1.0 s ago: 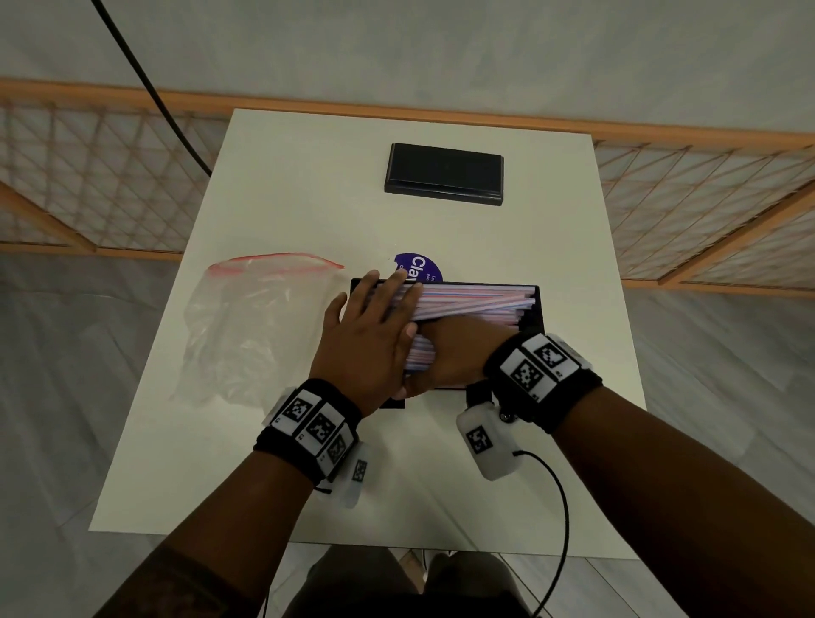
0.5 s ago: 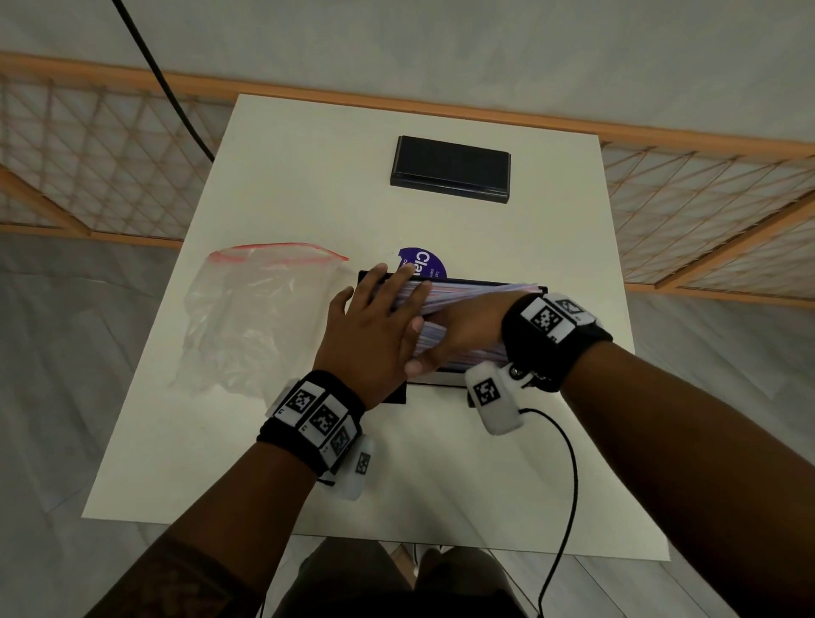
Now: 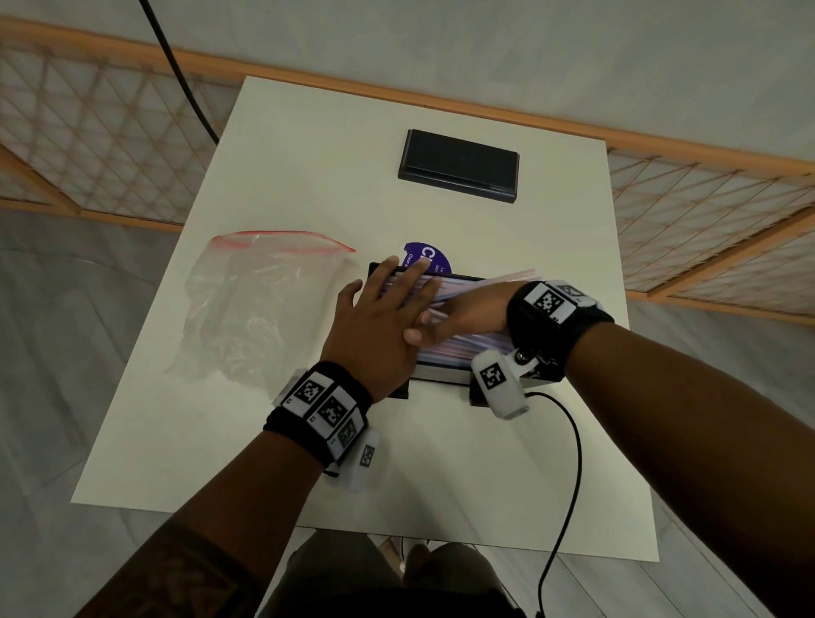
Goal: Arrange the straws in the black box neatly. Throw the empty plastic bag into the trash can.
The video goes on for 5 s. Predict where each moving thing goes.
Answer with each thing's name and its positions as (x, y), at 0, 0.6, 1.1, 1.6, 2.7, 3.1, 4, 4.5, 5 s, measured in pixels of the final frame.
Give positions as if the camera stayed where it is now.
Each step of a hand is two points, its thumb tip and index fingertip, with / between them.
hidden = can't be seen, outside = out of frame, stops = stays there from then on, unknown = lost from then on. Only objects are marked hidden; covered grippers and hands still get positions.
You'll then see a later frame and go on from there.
bunch of striped straws: (456, 313) (452, 316) (456, 314) (467, 324) (463, 334) (466, 327) (472, 328) (458, 331) (456, 327)
left hand: (415, 330)/(430, 285) (413, 329)/(429, 279) (414, 335)/(426, 292) (422, 333)/(416, 307) (399, 338)/(416, 296) (452, 342)/(433, 275) (400, 303)/(395, 295) (365, 272)/(376, 252) (362, 268)/(372, 248)
right hand: (397, 336)/(386, 305) (395, 342)/(383, 300) (406, 346)/(428, 341) (507, 347)/(511, 305) (492, 357)/(494, 309) (475, 340)/(489, 285) (497, 352)/(511, 321) (532, 303)/(543, 277) (529, 298)/(541, 272)

